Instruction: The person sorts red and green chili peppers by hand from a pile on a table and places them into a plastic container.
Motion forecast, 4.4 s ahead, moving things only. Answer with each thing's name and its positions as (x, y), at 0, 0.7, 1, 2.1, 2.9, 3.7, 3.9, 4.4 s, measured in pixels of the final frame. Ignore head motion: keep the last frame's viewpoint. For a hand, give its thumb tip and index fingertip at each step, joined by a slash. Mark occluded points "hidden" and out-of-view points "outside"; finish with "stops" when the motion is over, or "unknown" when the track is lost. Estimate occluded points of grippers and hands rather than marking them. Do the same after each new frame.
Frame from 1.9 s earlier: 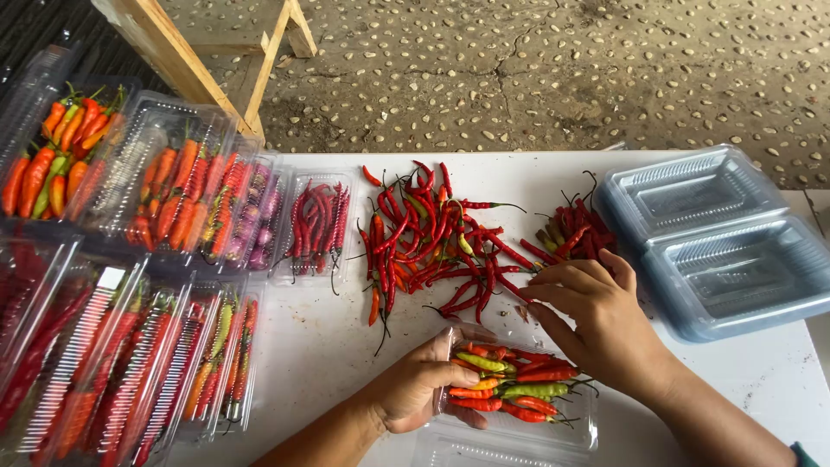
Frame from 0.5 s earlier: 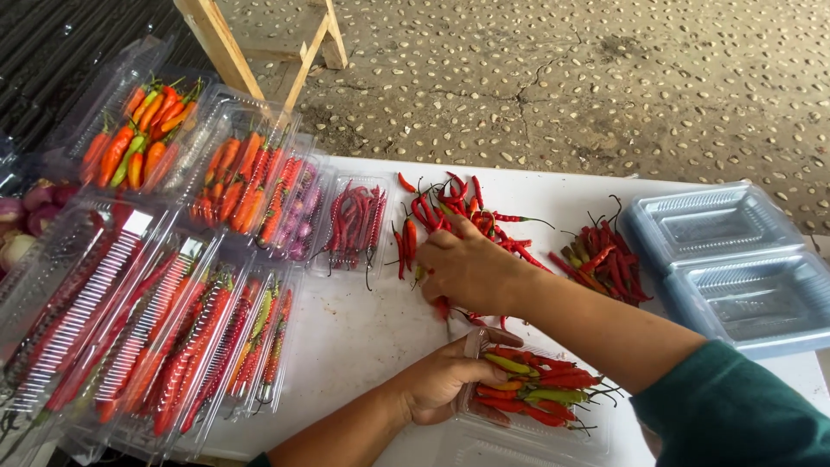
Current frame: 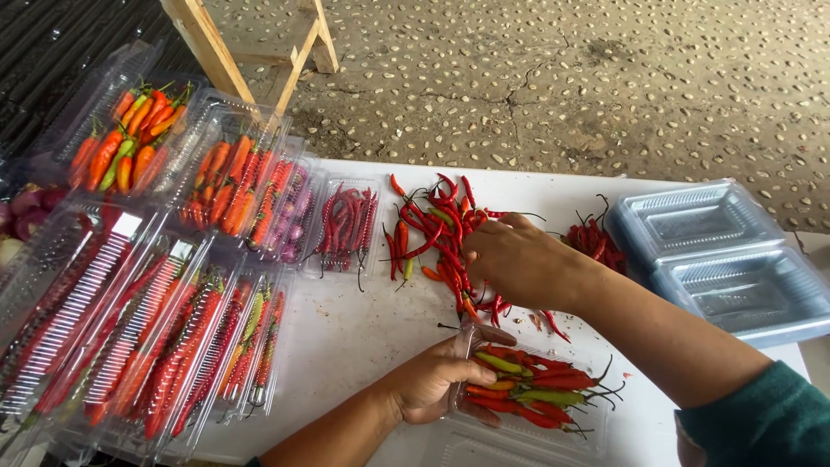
clear plastic clamshell container: (525, 413) (512, 389) (511, 387) (511, 388) (506, 427) (510, 421) (509, 420) (501, 385)
bunch of red, orange and green chili peppers: (529, 387) (515, 365) (511, 359) (500, 360) (520, 408) (517, 400) (516, 400) (499, 355)
left hand: (492, 380)/(510, 346) (481, 358)/(496, 325) (478, 352)/(495, 317) (481, 341)/(498, 322) (496, 386)/(518, 367) (484, 376)/(509, 359) (487, 376)/(510, 358) (464, 339)/(480, 319)
right hand: (488, 280)/(481, 292) (457, 258)/(441, 256) (447, 245)/(436, 232) (520, 322)/(513, 314) (480, 329)/(466, 292) (489, 317)/(479, 316) (484, 317)/(472, 313) (522, 264)/(515, 268)

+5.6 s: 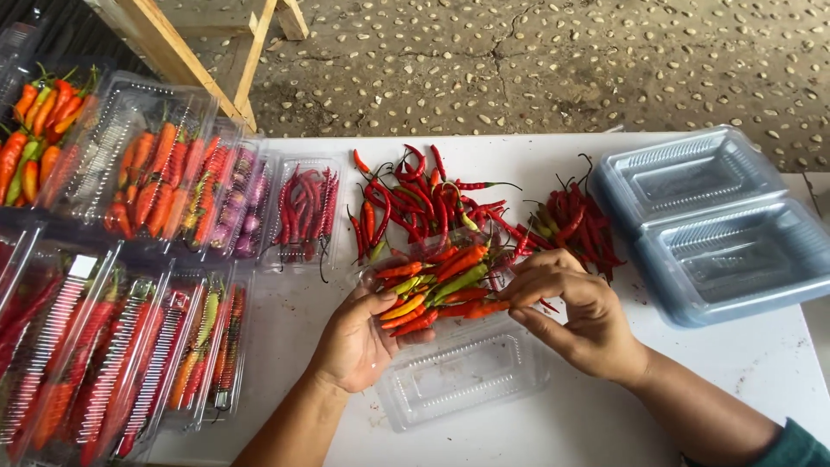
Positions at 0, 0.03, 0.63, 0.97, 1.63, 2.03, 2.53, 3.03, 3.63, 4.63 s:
clear plastic clamshell container: (447, 318) (447, 318) (454, 326) (457, 329) (483, 375) (495, 390) (488, 383) (488, 383) (487, 394) (469, 356)
bunch of red, orange and green chili peppers: (436, 288) (436, 289) (444, 296) (448, 298) (477, 341) (487, 364) (482, 353) (479, 354) (477, 368) (464, 327)
left hand: (397, 297)/(412, 266) (396, 297)/(411, 265) (407, 302)/(419, 273) (408, 306)/(424, 275) (427, 325)/(453, 299) (460, 346)/(458, 336) (473, 330)/(456, 317) (480, 324)/(472, 316) (463, 345)/(481, 327) (443, 304)/(454, 289)
right hand: (514, 314)/(517, 311) (512, 316)/(514, 315) (508, 307)/(510, 308) (533, 287)/(547, 240) (517, 303)/(512, 308) (513, 321)/(508, 326) (512, 309)/(505, 303) (515, 338)/(507, 324) (500, 346)/(492, 319) (502, 307)/(500, 285)

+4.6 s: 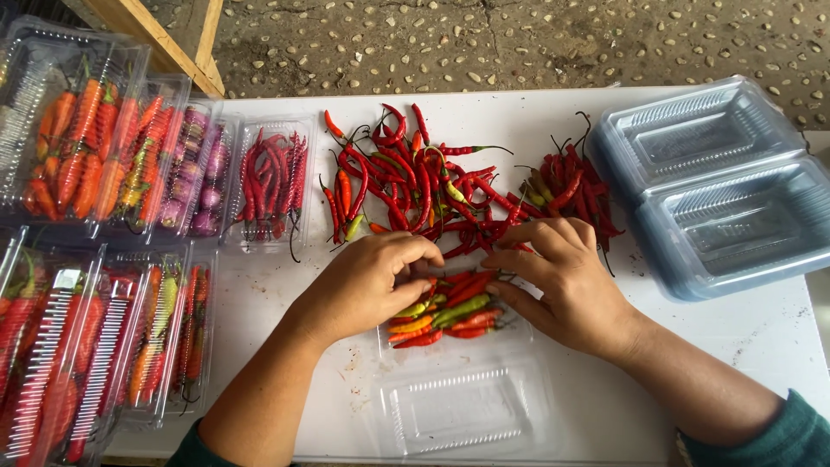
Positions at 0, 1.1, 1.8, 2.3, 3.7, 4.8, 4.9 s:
bunch of red, orange and green chili peppers: (449, 309) (445, 303) (443, 304) (443, 308) (463, 300) stops
left hand: (426, 284)/(438, 267) (429, 286)/(432, 279) (408, 303)/(405, 298) (420, 284)/(431, 285) (455, 318)/(433, 311) (456, 304)/(439, 301) (453, 307)/(439, 302)
right hand: (490, 287)/(488, 262) (488, 285)/(483, 266) (477, 292)/(472, 273) (480, 290)/(473, 273) (493, 279)/(484, 262) (473, 317)/(464, 300) (472, 314)/(465, 309)

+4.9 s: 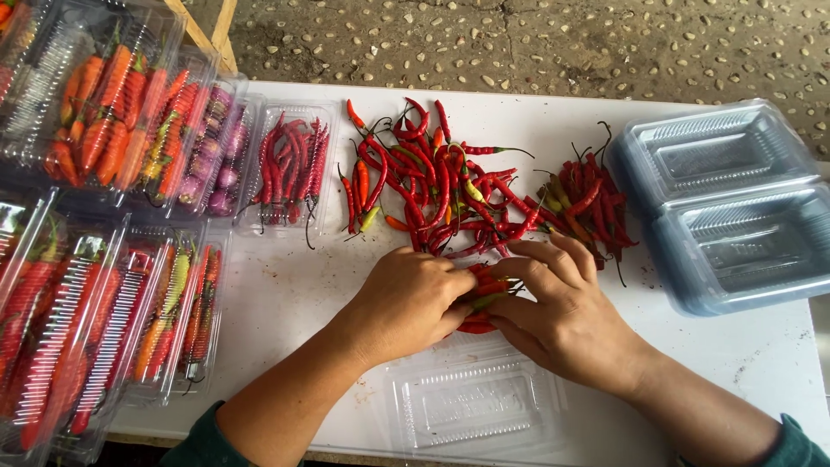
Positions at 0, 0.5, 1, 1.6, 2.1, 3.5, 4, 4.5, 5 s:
left hand: (469, 306)/(456, 300) (472, 310)/(463, 303) (465, 313)/(456, 305) (465, 311)/(459, 305) (454, 269)/(449, 278) (461, 273)/(451, 287) (463, 272)/(461, 282) (479, 281)/(483, 272) (478, 289)/(468, 283)
right hand: (491, 314)/(484, 309) (522, 292)/(522, 282) (496, 282)/(495, 272) (506, 280)/(506, 264) (501, 285)/(487, 279) (506, 290)/(494, 281) (506, 288)/(497, 282) (515, 279)/(501, 264) (519, 280)/(508, 264)

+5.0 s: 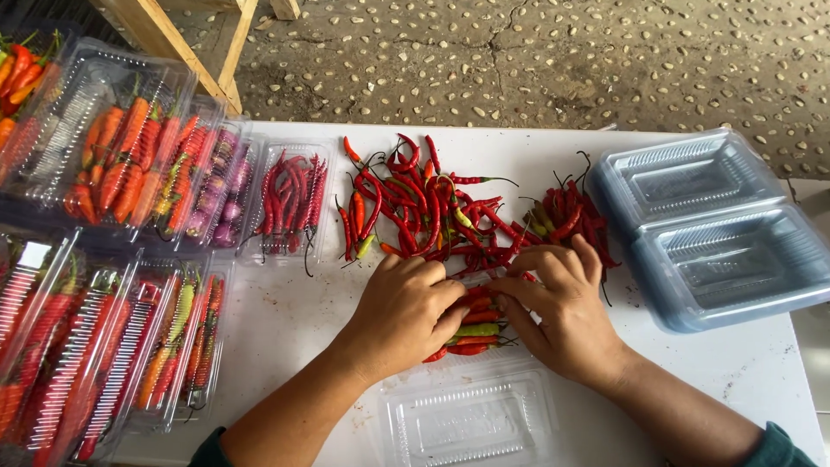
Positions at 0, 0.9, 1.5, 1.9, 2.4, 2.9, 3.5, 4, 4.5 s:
left hand: (466, 308)/(456, 303) (455, 342)/(443, 339) (458, 337)/(450, 331) (464, 340)/(463, 315) (461, 335)/(461, 317) (453, 329)/(456, 320) (452, 330)/(460, 324) (471, 338)/(452, 304) (440, 306)/(444, 296)
right hand: (504, 298)/(493, 283) (500, 339)/(524, 333) (518, 327)/(522, 321) (508, 310)/(505, 301) (518, 308)/(508, 296) (525, 319)/(508, 297) (517, 296)/(500, 284) (509, 304)/(505, 292) (502, 292)/(495, 268)

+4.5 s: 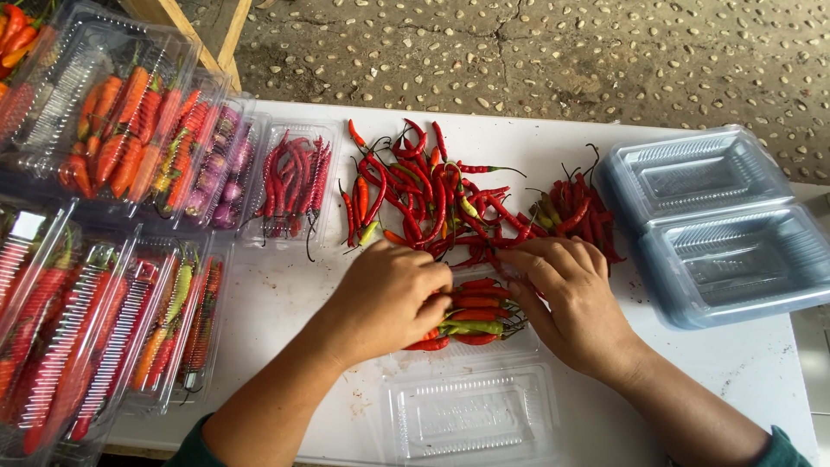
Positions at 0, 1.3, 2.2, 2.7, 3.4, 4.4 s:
bunch of red, orange and green chili peppers: (469, 315) (457, 321) (452, 325) (447, 325) stops
left hand: (447, 298)/(450, 288) (405, 351)/(408, 358) (428, 336)/(413, 330) (403, 332)/(400, 338) (420, 313)/(407, 307) (425, 297)/(410, 299)
right hand: (510, 286)/(503, 261) (483, 323)/(485, 318) (482, 337)/(471, 312) (471, 361)/(455, 328) (471, 381)/(454, 323) (471, 377)/(470, 315)

